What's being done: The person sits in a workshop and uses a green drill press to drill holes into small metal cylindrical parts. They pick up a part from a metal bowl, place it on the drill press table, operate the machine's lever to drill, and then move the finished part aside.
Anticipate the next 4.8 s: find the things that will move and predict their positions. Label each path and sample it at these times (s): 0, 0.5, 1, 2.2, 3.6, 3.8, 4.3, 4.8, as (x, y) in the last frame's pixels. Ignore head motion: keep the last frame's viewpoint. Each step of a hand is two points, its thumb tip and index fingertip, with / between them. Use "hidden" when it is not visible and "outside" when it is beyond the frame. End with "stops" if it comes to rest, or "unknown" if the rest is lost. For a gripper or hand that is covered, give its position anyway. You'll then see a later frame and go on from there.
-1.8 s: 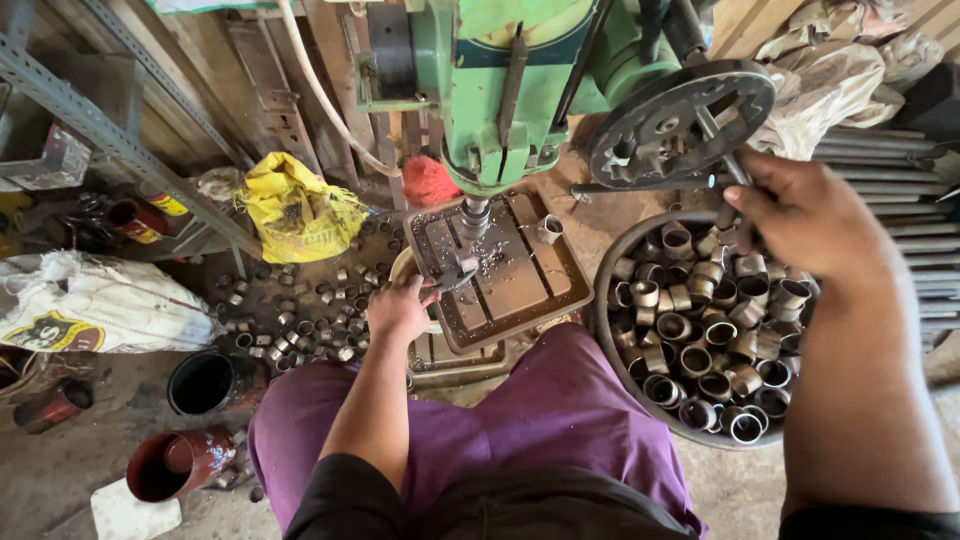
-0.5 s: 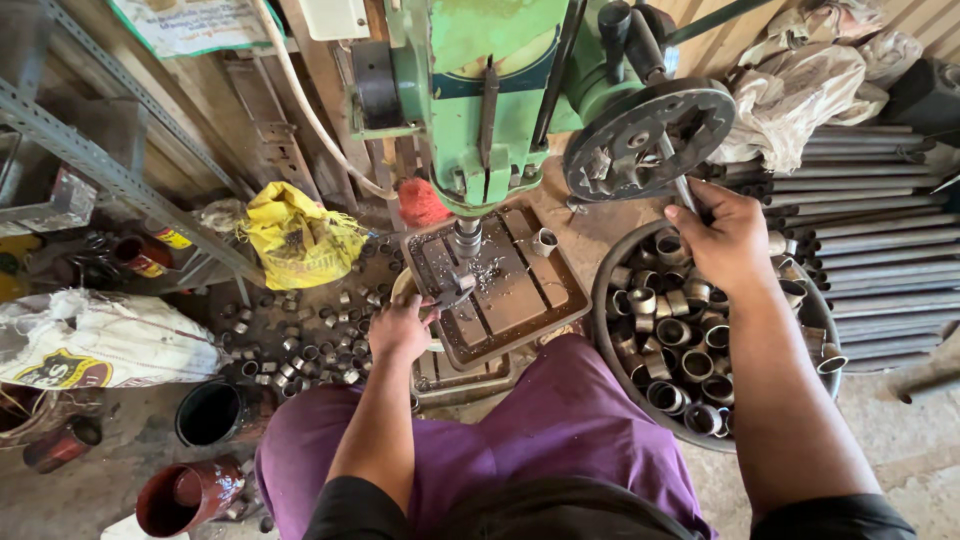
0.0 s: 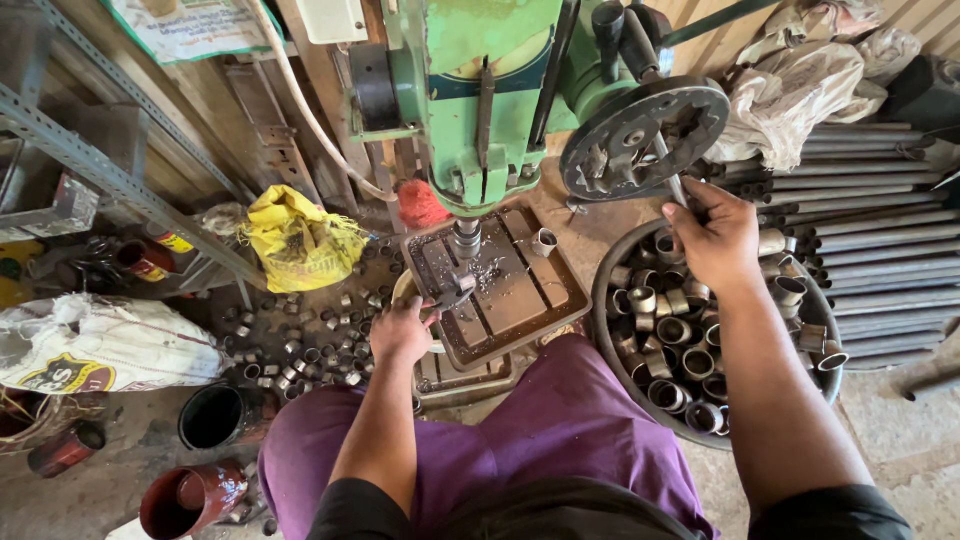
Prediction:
drill press feed lever with black knobs: (674, 183) (668, 181) (664, 181) (691, 69) (655, 174) (705, 170) (728, 153) (728, 153)
right hand: (667, 207)/(668, 184) (662, 204)/(665, 179) (659, 202)/(662, 180) (745, 91)/(709, 87) (641, 197)/(643, 185) (727, 194)/(745, 163) (783, 200)/(926, 145) (793, 280)/(873, 235)

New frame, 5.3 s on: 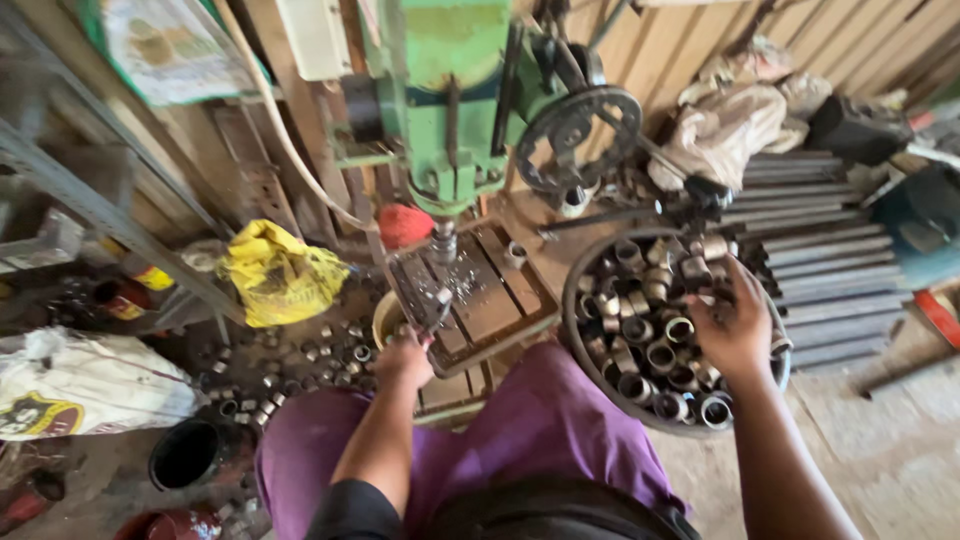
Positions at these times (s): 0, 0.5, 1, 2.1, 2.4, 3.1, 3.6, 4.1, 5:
metal pliers: (435, 320) (359, 329) (356, 354) (480, 353) (481, 354) (481, 351) (435, 327) (428, 317) (428, 317)
small metal cylindrical part: (444, 297) (375, 299) hidden hidden hidden hidden hidden hidden hidden
small metal cylindrical part: hidden hidden hidden (539, 349) (521, 353) (515, 338) (453, 308) (446, 297) (445, 297)
drill press feed lever with black knobs: (660, 158) (660, 158) (660, 158) (660, 158) (660, 158) (660, 158) (660, 158) (641, 173) (619, 189)
left hand: (428, 338)/(409, 337) (351, 372)/(343, 362) (360, 385)/(359, 375) (444, 388)/(465, 361) (456, 388)/(475, 368) (438, 386)/(464, 364) (417, 343)/(411, 333) (410, 333)/(401, 323) (409, 337)/(400, 322)
right hand: (694, 300)/(726, 255) (719, 333)/(733, 324) (704, 313)/(724, 300) (527, 335)/(512, 308) (513, 350)/(486, 314) (514, 338)/(502, 302) (763, 188)/(682, 191) (667, 210)/(654, 193) (623, 216)/(619, 202)

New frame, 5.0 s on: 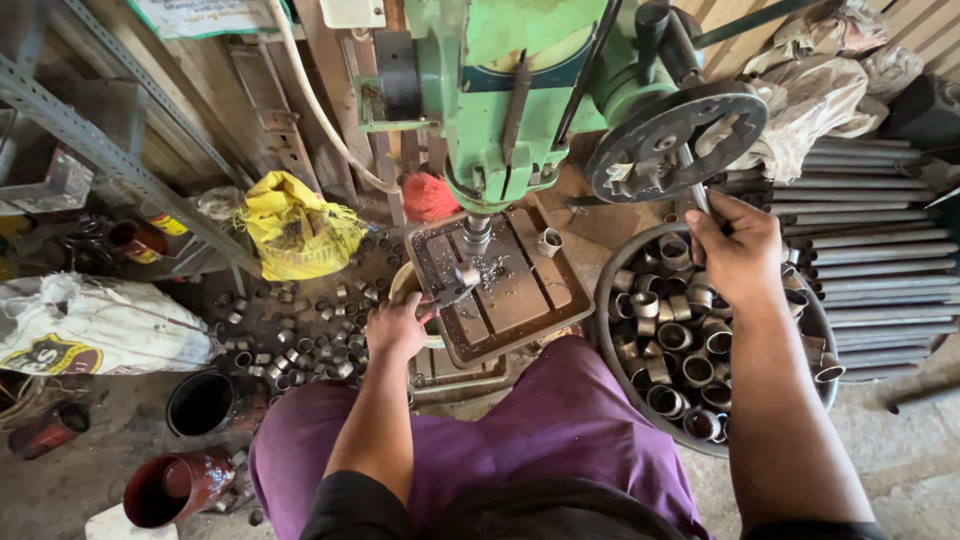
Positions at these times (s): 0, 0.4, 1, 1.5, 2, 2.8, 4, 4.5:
drill press feed lever with black knobs: (696, 187) (699, 188) (685, 183) (681, 184) (672, 175) (694, 70) (705, 170) (697, 171)
right hand: (690, 215)/(686, 198) (690, 213)/(689, 196) (677, 208)/(676, 186) (675, 206)/(676, 185) (664, 193)/(655, 214) (690, 12)/outside (695, 194)/(713, 186) (688, 194)/(697, 187)

